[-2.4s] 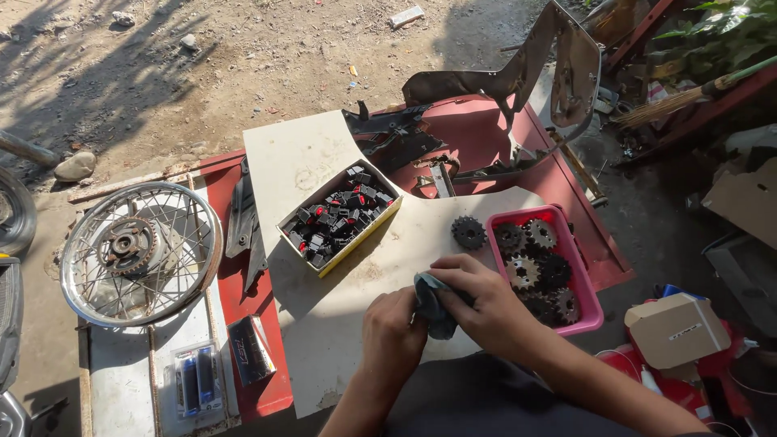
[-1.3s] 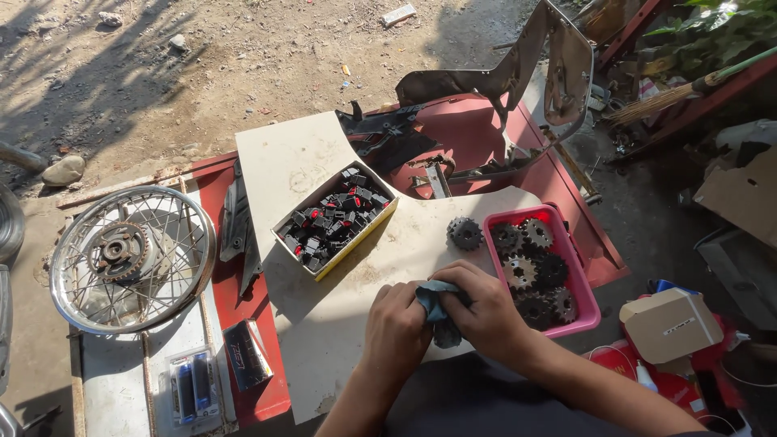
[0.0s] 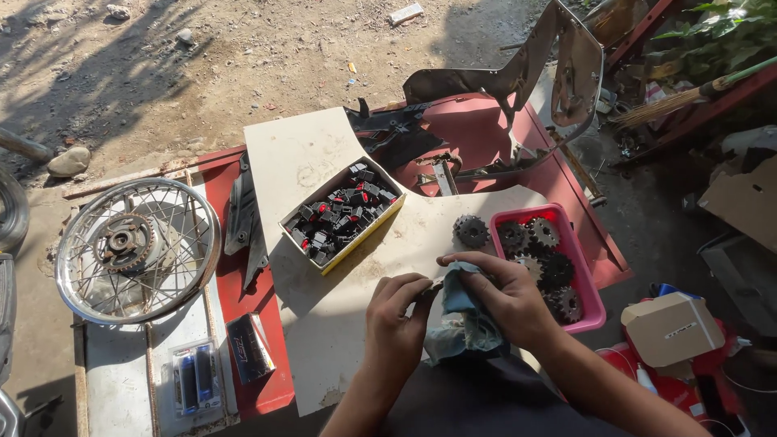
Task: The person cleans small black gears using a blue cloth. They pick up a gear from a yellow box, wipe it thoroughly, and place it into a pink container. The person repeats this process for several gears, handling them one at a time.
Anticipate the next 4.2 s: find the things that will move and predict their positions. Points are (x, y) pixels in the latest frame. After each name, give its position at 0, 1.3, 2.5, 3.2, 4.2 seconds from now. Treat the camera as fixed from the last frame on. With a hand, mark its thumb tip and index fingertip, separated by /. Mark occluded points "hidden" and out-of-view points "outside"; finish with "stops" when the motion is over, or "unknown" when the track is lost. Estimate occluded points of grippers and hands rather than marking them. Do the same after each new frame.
blue cloth: (465, 318) (446, 308) (433, 307) (472, 304) (456, 300)
small black gear: (436, 285) hidden hidden (450, 295) hidden
left hand: (433, 295)/(433, 282) (435, 311)/(435, 288) (424, 311)/(428, 277) (459, 301)/(458, 280) (440, 305)/(448, 280)
right hand: (464, 275)/(443, 261) (442, 281)/(439, 287) (437, 288)/(420, 271) (470, 267)/(460, 266) (462, 288)/(450, 272)

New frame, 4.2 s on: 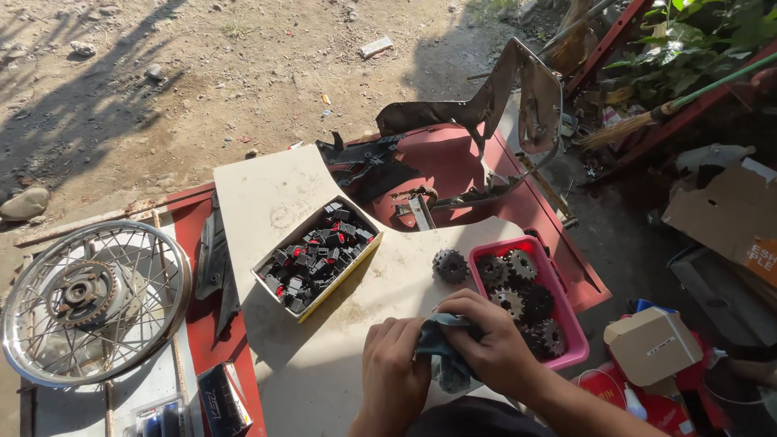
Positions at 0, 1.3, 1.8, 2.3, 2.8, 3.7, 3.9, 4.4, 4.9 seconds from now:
blue cloth: (444, 347) (468, 356) (436, 343) (428, 342) (429, 346) (435, 347) (433, 349) (435, 348) (436, 341)
small black gear: hidden (435, 332) (418, 337) (402, 341) (405, 343) (411, 346) (411, 346) (410, 346) (404, 346)
left hand: (428, 353)/(435, 326) (443, 339)/(444, 325) (423, 341)/(426, 322) (410, 340)/(412, 323) (418, 341)/(418, 330) (421, 346)/(424, 330) (423, 350)/(423, 333) (424, 341)/(424, 322) (416, 340)/(416, 330)
right hand: (450, 333)/(437, 317) (473, 312)/(459, 311) (432, 323)/(421, 317) (426, 322)/(412, 305) (423, 323)/(430, 329) (437, 331)/(419, 313) (427, 328)/(415, 318) (433, 317)/(423, 315) (439, 305)/(421, 304)

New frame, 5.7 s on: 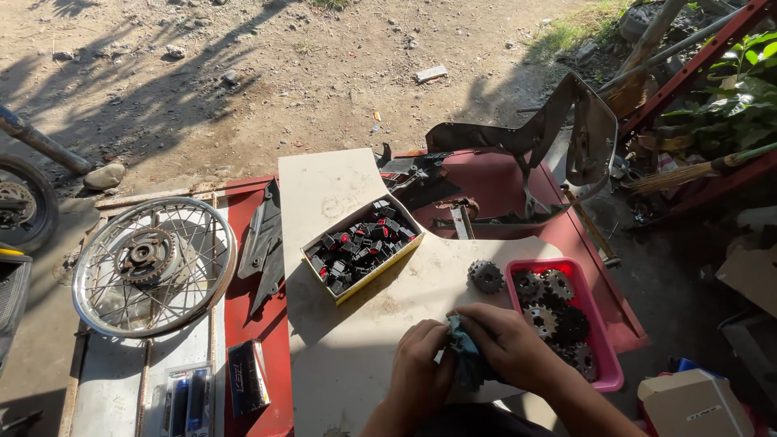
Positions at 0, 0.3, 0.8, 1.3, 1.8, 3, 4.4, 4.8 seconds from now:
blue cloth: (465, 350) (466, 356) (479, 372) (467, 362) (465, 359) (466, 359) (482, 348) (474, 360)
small black gear: (442, 350) (441, 348) hidden hidden hidden (443, 344) (450, 335) (445, 335)
left hand: (451, 352)/(456, 336) (452, 352)/(457, 333) (468, 357)/(470, 350) (458, 357)/(461, 342) (450, 343)/(456, 327) (451, 345)/(454, 331) (445, 348)/(459, 327) (452, 347)/(458, 323)
right hand: (465, 327)/(454, 318) (477, 346)/(453, 326) (480, 342)/(466, 334) (471, 344)/(459, 329) (471, 339)/(459, 320) (468, 338)/(461, 319) (490, 339)/(476, 310) (483, 326)/(470, 332)

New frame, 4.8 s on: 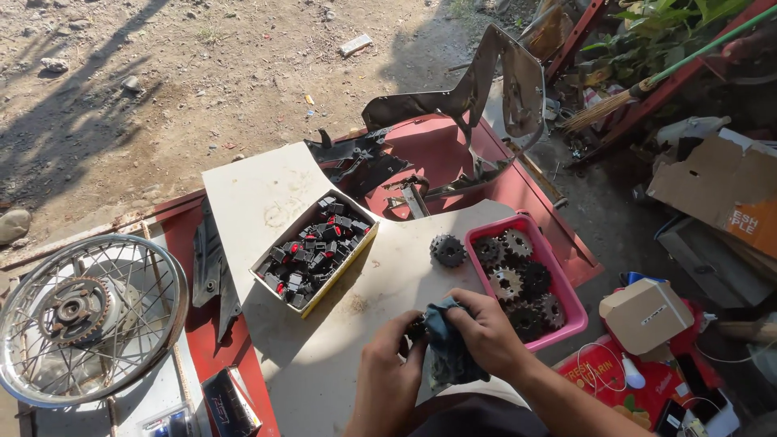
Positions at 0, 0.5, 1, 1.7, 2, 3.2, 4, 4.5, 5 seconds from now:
blue cloth: (449, 346) (463, 340) (465, 353) (451, 338) (446, 351) (443, 348) (441, 346) (443, 345) (449, 345)
small black gear: (415, 331) (433, 340) (428, 346) (421, 353) (418, 356) hidden (416, 354) (410, 340) (409, 327)
left hand: (424, 341)/(425, 316) (443, 354)/(445, 325) (450, 369)/(448, 345) (442, 356)/(438, 332) (429, 354)/(430, 333) (430, 357)/(426, 354) (429, 358)/(427, 336) (423, 342)/(415, 330) (396, 329)/(408, 325)
right hand: (451, 311)/(441, 319) (460, 319)/(438, 298) (466, 332)/(443, 330) (451, 322)/(435, 321) (444, 337)/(430, 326) (433, 335)/(429, 334) (440, 328)/(434, 326) (436, 309)/(426, 309) (435, 300)/(420, 303)

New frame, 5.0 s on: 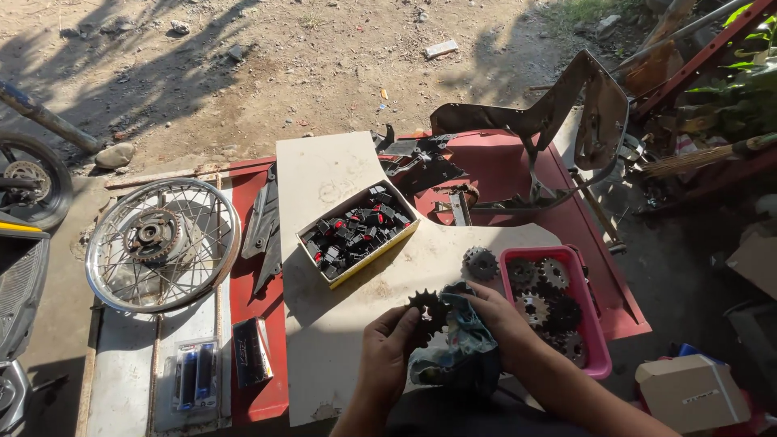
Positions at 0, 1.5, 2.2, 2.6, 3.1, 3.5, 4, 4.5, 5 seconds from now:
blue cloth: (460, 342) (493, 383) (491, 375) (495, 372) (494, 365) (488, 364) (480, 373) (479, 359) (481, 362)
small black gear: (426, 314) (448, 330) (451, 327) (449, 333) (452, 326) (451, 321) (449, 326) stops
left hand: (413, 313)/(426, 313) (419, 313)/(440, 304) (443, 336)/(442, 299) (454, 365)/(452, 305) (450, 349)/(445, 305) (450, 342)/(441, 300) (445, 331)/(437, 305) (450, 346)/(439, 299) (450, 354)/(441, 299)
right hand: (457, 296)/(442, 296) (502, 364)/(502, 364) (508, 333)/(509, 349) (508, 321)/(510, 339) (506, 322)/(507, 340) (504, 314)/(504, 334) (490, 345)/(487, 355) (482, 309)/(477, 331) (482, 318)/(463, 331)

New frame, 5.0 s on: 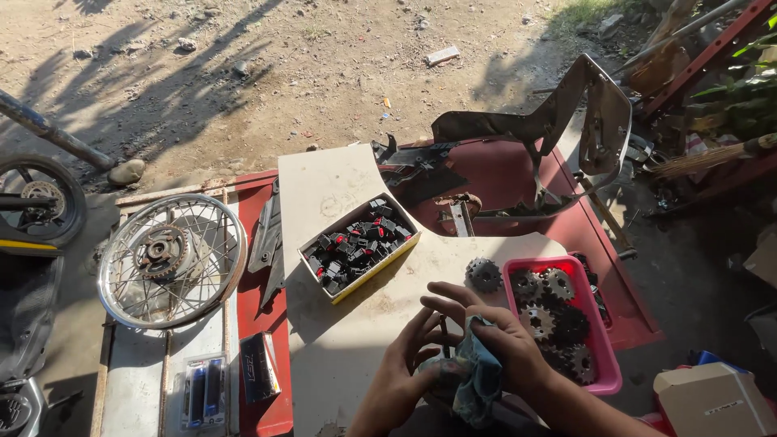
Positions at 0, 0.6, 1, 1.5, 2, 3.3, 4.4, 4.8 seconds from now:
left hand: (445, 362)/(437, 305) (445, 361)/(443, 313) (454, 363)/(437, 302) (454, 352)/(441, 303) (458, 362)/(457, 317) (455, 356)/(442, 313) (454, 357)/(445, 306) (450, 341)/(442, 307)
right hand: (473, 325)/(455, 339) (458, 331)/(442, 349) (470, 320)/(438, 324) (470, 325)/(442, 337) (472, 328)/(457, 350) (467, 323)/(449, 337) (466, 331)/(450, 349) (464, 337)/(457, 359)

